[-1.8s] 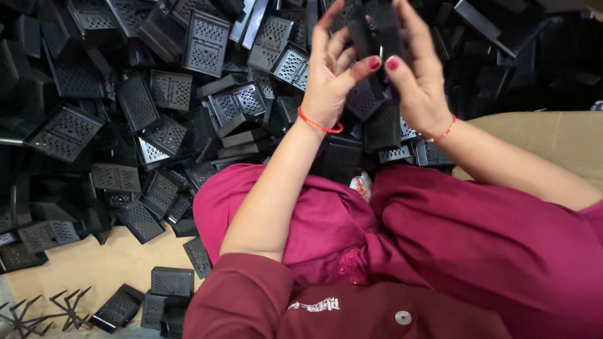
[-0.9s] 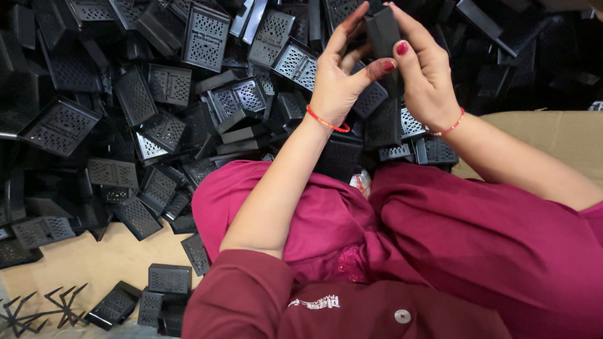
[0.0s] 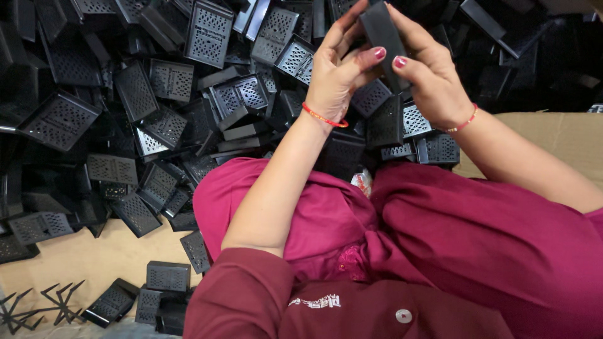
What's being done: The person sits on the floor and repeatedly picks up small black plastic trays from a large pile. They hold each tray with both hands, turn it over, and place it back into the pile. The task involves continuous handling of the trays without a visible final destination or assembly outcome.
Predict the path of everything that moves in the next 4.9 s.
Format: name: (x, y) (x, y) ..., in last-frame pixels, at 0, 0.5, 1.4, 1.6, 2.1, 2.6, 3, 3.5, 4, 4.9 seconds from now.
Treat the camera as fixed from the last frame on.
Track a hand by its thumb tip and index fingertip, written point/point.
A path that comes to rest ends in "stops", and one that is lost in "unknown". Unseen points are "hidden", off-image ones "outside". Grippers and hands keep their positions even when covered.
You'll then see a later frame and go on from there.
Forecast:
black perforated plastic tray: (209, 34) (209, 34) (209, 34) (213, 27) (309, 30) (400, 50) (415, 57) (423, 72) (386, 85) (370, 49)
black perforated plastic tray: hidden hidden hidden hidden hidden hidden hidden (220, 30) (352, 79) (354, 50)
left hand: (376, 55)/(361, 3) (374, 55)/(357, 14) (207, 14)/outside (230, 42)/(212, 30) (310, 63)/(308, 51) unknown
right hand: (398, 66)/(388, 10) (387, 95)/(380, 12) unknown

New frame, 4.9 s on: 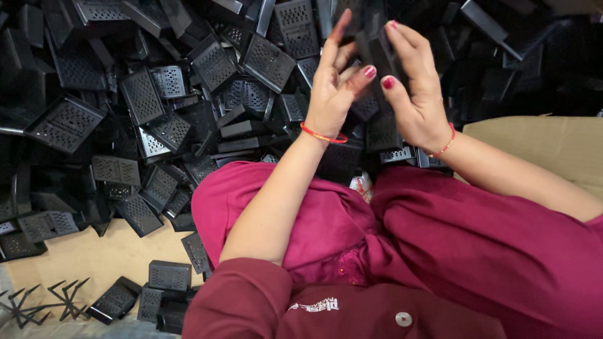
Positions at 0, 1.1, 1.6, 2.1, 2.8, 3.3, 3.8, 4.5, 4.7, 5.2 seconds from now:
black perforated plastic tray: (382, 52) (370, 70) hidden hidden hidden hidden hidden hidden hidden hidden
black perforated plastic tray: (365, 52) (364, 85) hidden hidden hidden hidden hidden hidden hidden hidden
black perforated plastic tray: hidden hidden hidden hidden (393, 23) (382, 67) (392, 65) (406, 30) (416, 32) (426, 30)
left hand: (370, 73)/(341, 15) (333, 58)/(333, 47) (238, 12)/(241, 6) (160, 12)/(167, 5) (198, 7)/(195, 6) outside unknown
right hand: (388, 80)/(395, 32) (384, 97)/(383, 59) unknown

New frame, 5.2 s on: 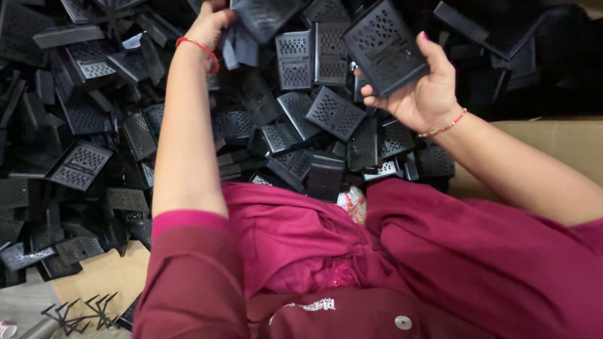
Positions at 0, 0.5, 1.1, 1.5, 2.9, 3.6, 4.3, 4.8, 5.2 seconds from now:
black perforated plastic tray: (385, 49) (325, 88) (329, 100) (322, 110) hidden hidden hidden hidden hidden
black perforated plastic tray: (262, 15) (304, 107) (317, 103) (318, 123) hidden hidden hidden hidden hidden
black perforated plastic tray: hidden (210, 85) (210, 85) (210, 85) (217, 52) (357, 79) (381, 82) (345, 87) (352, 88)
black perforated plastic tray: hidden hidden hidden hidden hidden hidden hidden (322, 102) (337, 107)
left hand: (242, 12)/outside (311, 118)/(284, 56) (327, 106)/(306, 62) (276, 94)/(286, 96) (250, 61)/(238, 51) (210, 58)/(195, 42) (189, 24)/(187, 20) (304, 74)/(285, 46) (325, 96)/(318, 66)
right hand: (425, 31)/(368, 48) (342, 114)/(337, 72) (337, 127)/(329, 87) (333, 140)/(331, 122) (390, 42)/(381, 6) (369, 64)/(348, 75) (405, 77)/(368, 75) (356, 96)/(335, 67) (352, 114)/(357, 61)

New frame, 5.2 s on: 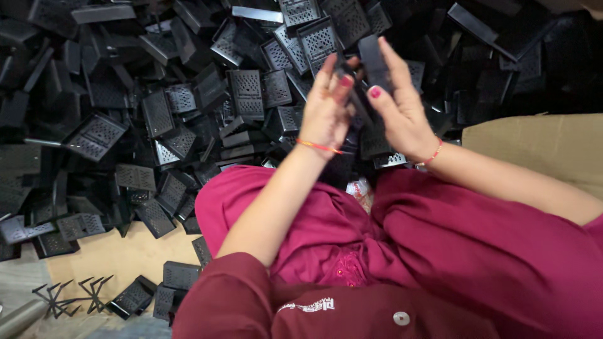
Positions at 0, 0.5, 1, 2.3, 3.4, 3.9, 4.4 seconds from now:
black perforated plastic tray: (375, 68) (360, 75) (357, 71) (344, 88) (349, 68) hidden hidden
black perforated plastic tray: (354, 92) (346, 82) (343, 76) (333, 91) (346, 86) hidden hidden
left hand: (345, 79)/(338, 53) (342, 79)/(336, 49) (339, 75)/(333, 46) (325, 74)/(323, 56) (311, 57)/(320, 56) (160, 31)/(149, 25) (262, 42)/(240, 26)
right hand: (373, 94)/(382, 42) (363, 94)/(356, 56) (353, 95)/(348, 50) (340, 121)/(334, 61) (373, 75)/(376, 46) (481, 2)/outside (404, 41)/(399, 6)

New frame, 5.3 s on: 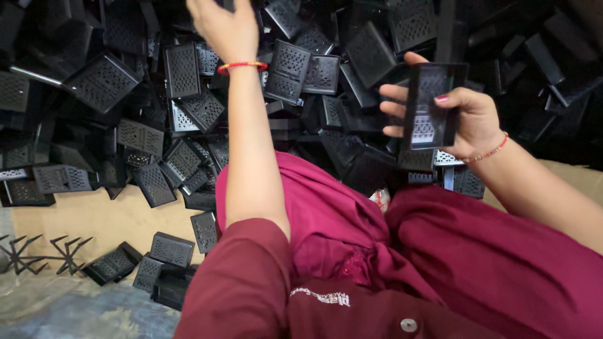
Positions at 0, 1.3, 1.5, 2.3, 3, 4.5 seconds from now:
black perforated plastic tray: (433, 105) (456, 120) (457, 121) (476, 39) (519, 168) (375, 137)
black perforated plastic tray: hidden hidden hidden (416, 55) (458, 139) (370, 175)
left hand: outside (197, 14)/outside (208, 3)/outside (411, 64)/(467, 34) (506, 201)/(422, 43) (279, 115)/(315, 112)
right hand: (441, 103)/(407, 56) (493, 118)/(435, 82) (492, 123)/(435, 82) (473, 104)/(517, 12) (546, 239)/(575, 182) (412, 203)/(409, 157)

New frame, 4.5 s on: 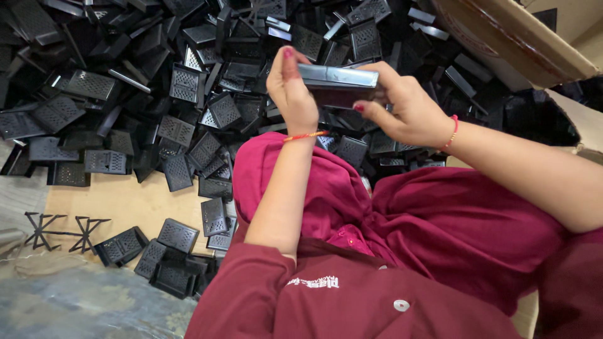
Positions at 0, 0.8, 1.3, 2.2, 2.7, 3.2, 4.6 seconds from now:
black perforated plastic tray: (337, 77) (355, 44) hidden hidden hidden hidden hidden
black perforated plastic tray: (334, 94) (356, 56) hidden hidden hidden hidden hidden
black perforated plastic tray: hidden hidden hidden (370, 86) (380, 78) (379, 58) (439, 75)
black perforated plastic tray: hidden hidden hidden (237, 73) (244, 73) (329, 39) (430, 95)
left hand: (286, 51)/(305, 66) (311, 61)/(312, 48) (244, 92)/(243, 88) (356, 104)/(355, 93) (248, 83)/(231, 73) (327, 54)/(319, 34) (434, 110)/(397, 28)
right hand: (359, 106)/(352, 75) (400, 65)/(402, 45) unknown

